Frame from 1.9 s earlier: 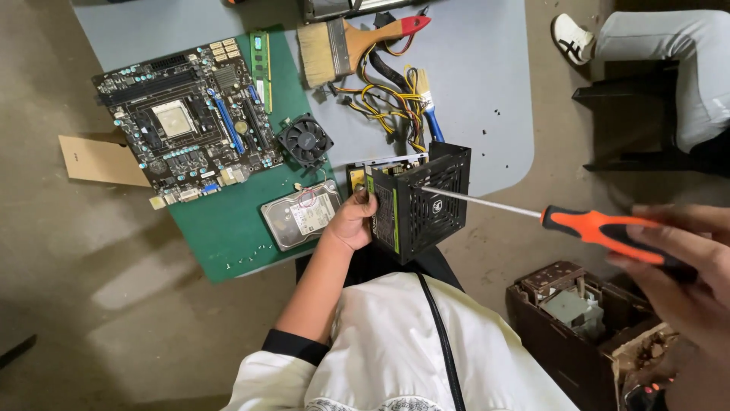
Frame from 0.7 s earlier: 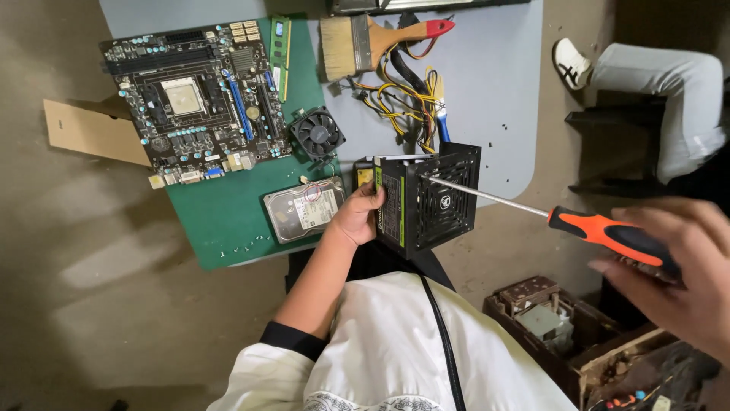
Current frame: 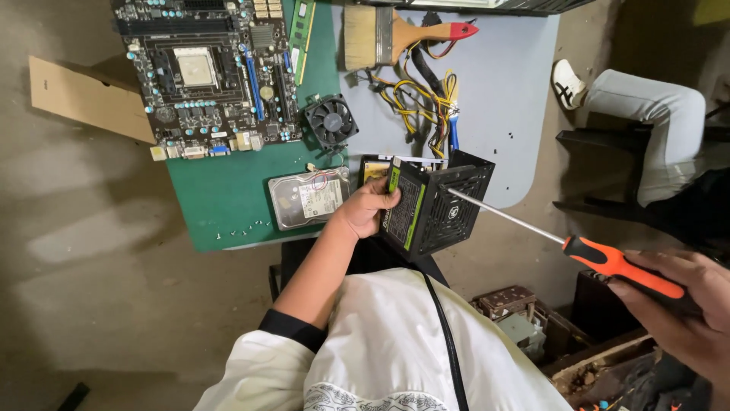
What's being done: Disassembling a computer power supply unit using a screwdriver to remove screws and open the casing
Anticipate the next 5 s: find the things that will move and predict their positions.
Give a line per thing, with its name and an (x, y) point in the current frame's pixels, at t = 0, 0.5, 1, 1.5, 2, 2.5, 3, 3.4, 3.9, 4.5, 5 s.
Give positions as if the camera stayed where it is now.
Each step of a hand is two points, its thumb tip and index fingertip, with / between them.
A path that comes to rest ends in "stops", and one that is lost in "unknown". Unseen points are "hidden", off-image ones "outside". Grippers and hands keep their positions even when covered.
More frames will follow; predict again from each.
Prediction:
orange and black screwdriver: (569, 245) (581, 259) (523, 265) (489, 244) (492, 234) (501, 211) (499, 198) (487, 257) (500, 318) (485, 300) (490, 299)
black power supply cover with fan grille: (438, 207) (439, 209) (429, 214) (424, 211) (431, 211) (445, 222) (435, 217) (429, 220) (431, 220) (442, 219) (441, 218)
left hand: (400, 198)/(406, 183) (405, 202)/(415, 192) (390, 204)/(393, 198) (380, 200)/(385, 192) (367, 184)/(398, 195) (439, 211)/(424, 209) (415, 206)/(415, 197) (410, 211)/(411, 197) (416, 199)/(418, 195) (431, 196)/(427, 203) (431, 196)/(425, 206)
right hand: (615, 290)/(636, 250) (636, 304)/(649, 265) (560, 311)/(566, 285) (458, 253)/(457, 249) (450, 236)/(458, 248) (459, 235)/(472, 239) (464, 228)/(477, 221) (489, 298)/(495, 284) (513, 366)/(526, 338) (514, 347)/(522, 312) (518, 337)/(524, 306)

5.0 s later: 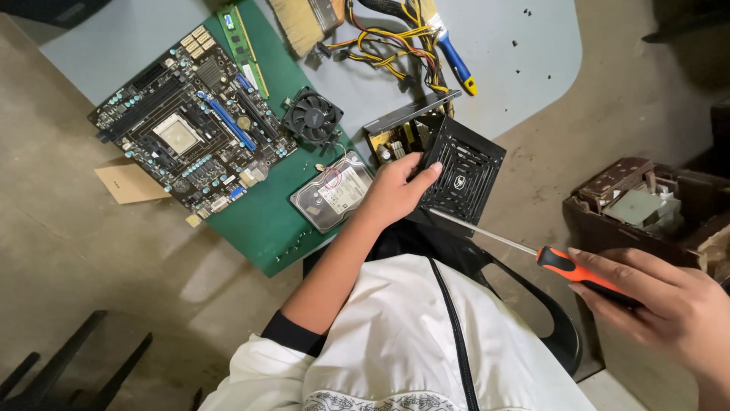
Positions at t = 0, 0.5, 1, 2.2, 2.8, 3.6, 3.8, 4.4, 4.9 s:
orange and black screwdriver: (537, 255) (534, 249) (517, 260) (515, 253) (517, 260) (521, 251) (523, 249) (527, 250) (523, 245)
black power supply cover with fan grille: (460, 180) (460, 179) (460, 181) (460, 179) (459, 174) (460, 175) (460, 171) (455, 174) (452, 164)
left hand: (438, 165)/(439, 172) (440, 166)/(441, 174) (437, 168)/(437, 177) (437, 170)/(438, 175) (436, 162)/(432, 182) (437, 163)/(432, 182) (434, 161)/(431, 178) (434, 162)/(419, 185) (430, 158)/(432, 172)
right hand: (582, 287)/(578, 253) (616, 290)/(572, 255) (591, 336)/(558, 278) (564, 297)/(602, 263) (571, 325)/(567, 284) (569, 289)/(573, 259) (565, 284)/(589, 252) (592, 297)/(581, 263) (579, 283)/(585, 249)

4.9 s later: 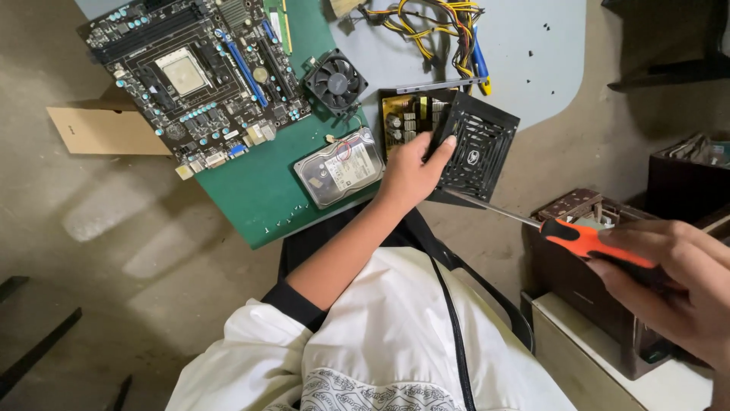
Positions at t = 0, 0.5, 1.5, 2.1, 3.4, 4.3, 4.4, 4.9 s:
orange and black screwdriver: (547, 228) (557, 220) (545, 222) (537, 233) (528, 231) (556, 213) (556, 205) (589, 179)
black power supply cover with fan grille: (471, 152) (472, 150) (472, 148) (471, 144) (467, 147) (473, 140) stops
left hand: (452, 142)/(447, 158) (455, 141)/(441, 163) (449, 139)/(442, 158) (446, 136)/(432, 158) (442, 137)/(438, 140) (445, 126)/(440, 142) (446, 127)/(437, 140) (449, 118)/(436, 111)
right hand: (598, 267)/(611, 235) (610, 258)/(614, 226) (579, 253)/(601, 231) (570, 269)/(602, 245) (557, 265)/(555, 236) (602, 234)/(593, 215) (617, 231)/(597, 204) (632, 217)/(630, 201)

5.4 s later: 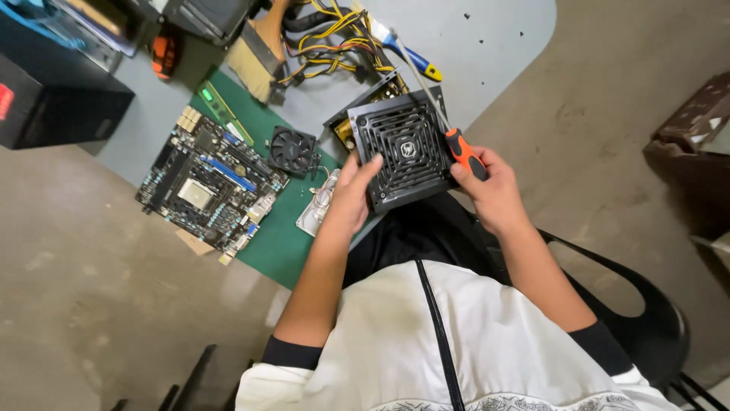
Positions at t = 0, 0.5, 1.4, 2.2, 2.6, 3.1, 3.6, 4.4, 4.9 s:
orange and black screwdriver: (440, 114) (497, 206) (484, 234) (453, 251) (445, 256) (469, 254) (479, 259) (470, 264) (472, 273)
left hand: (375, 156)/(370, 140) (383, 168)/(382, 159) (397, 167)/(403, 147) (397, 167)/(407, 151) (399, 166)/(410, 151) (396, 164)/(407, 149) stops
right hand: (457, 162)/(463, 150) (532, 240)/(529, 204) (528, 259)/(510, 226) (487, 289)/(475, 245) (473, 291)/(467, 254) (496, 294)/(506, 260) (504, 299)/(538, 313) (496, 290)/(519, 338) (499, 298)/(508, 337)

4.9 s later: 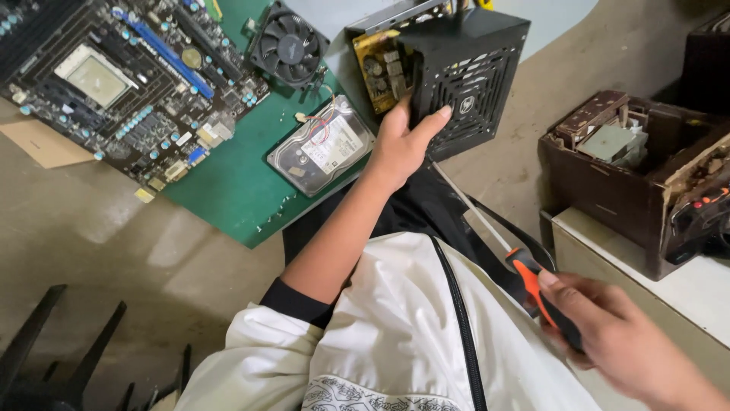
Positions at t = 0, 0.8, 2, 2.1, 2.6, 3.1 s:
orange and black screwdriver: (510, 251) (516, 237) (502, 244) (502, 243) (554, 248) outside
black power supply cover with fan grille: (464, 86) (463, 88) (466, 88) (465, 89) (458, 87) (451, 103)
left hand: (448, 110)/(447, 95) (445, 114)/(445, 99) (445, 111)/(445, 95) (444, 111)/(444, 93) (445, 101)/(442, 85) (437, 107)/(433, 87)
right hand: (544, 281)/(546, 319) (538, 282)/(552, 247) (519, 278)/(542, 258) (521, 278)/(541, 258) (582, 286)/(595, 254) (651, 9)/outside

